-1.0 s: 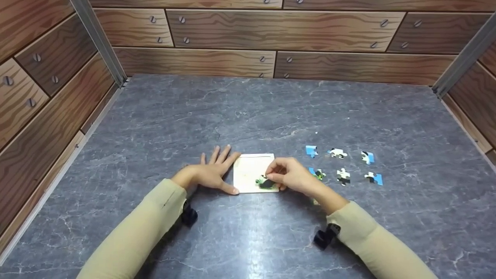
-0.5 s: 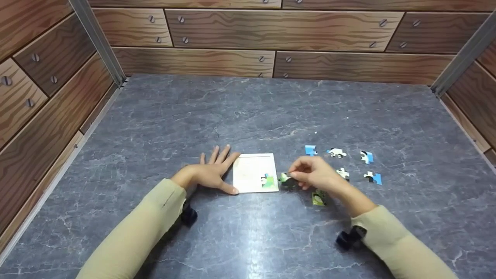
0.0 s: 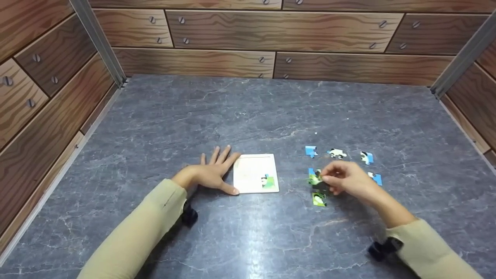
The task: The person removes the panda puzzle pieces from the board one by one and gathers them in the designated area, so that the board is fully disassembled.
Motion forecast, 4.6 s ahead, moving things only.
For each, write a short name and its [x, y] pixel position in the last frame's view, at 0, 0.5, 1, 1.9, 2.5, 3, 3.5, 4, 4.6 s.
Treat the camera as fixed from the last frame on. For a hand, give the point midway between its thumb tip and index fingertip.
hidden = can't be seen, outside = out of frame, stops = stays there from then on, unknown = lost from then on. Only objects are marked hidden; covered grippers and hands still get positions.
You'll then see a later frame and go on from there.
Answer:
black, white and green panda puzzle piece: [318, 182] [344, 191] [345, 200] stops
right hand: [326, 182] [352, 191] [355, 194] [329, 185] [309, 184] [288, 183] [277, 181] [274, 183] [275, 185]

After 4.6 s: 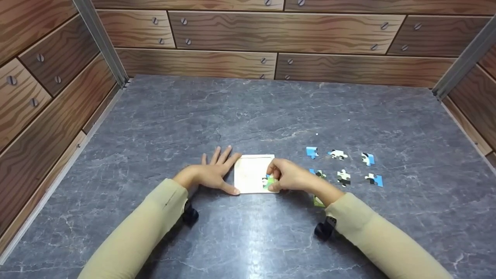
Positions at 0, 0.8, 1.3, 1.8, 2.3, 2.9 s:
green corner panda puzzle piece: [268, 181] [268, 182] [269, 181] [281, 180] [309, 184] [344, 192]
right hand: [276, 185] [274, 179] [275, 179] [288, 176] [314, 179] [346, 187]

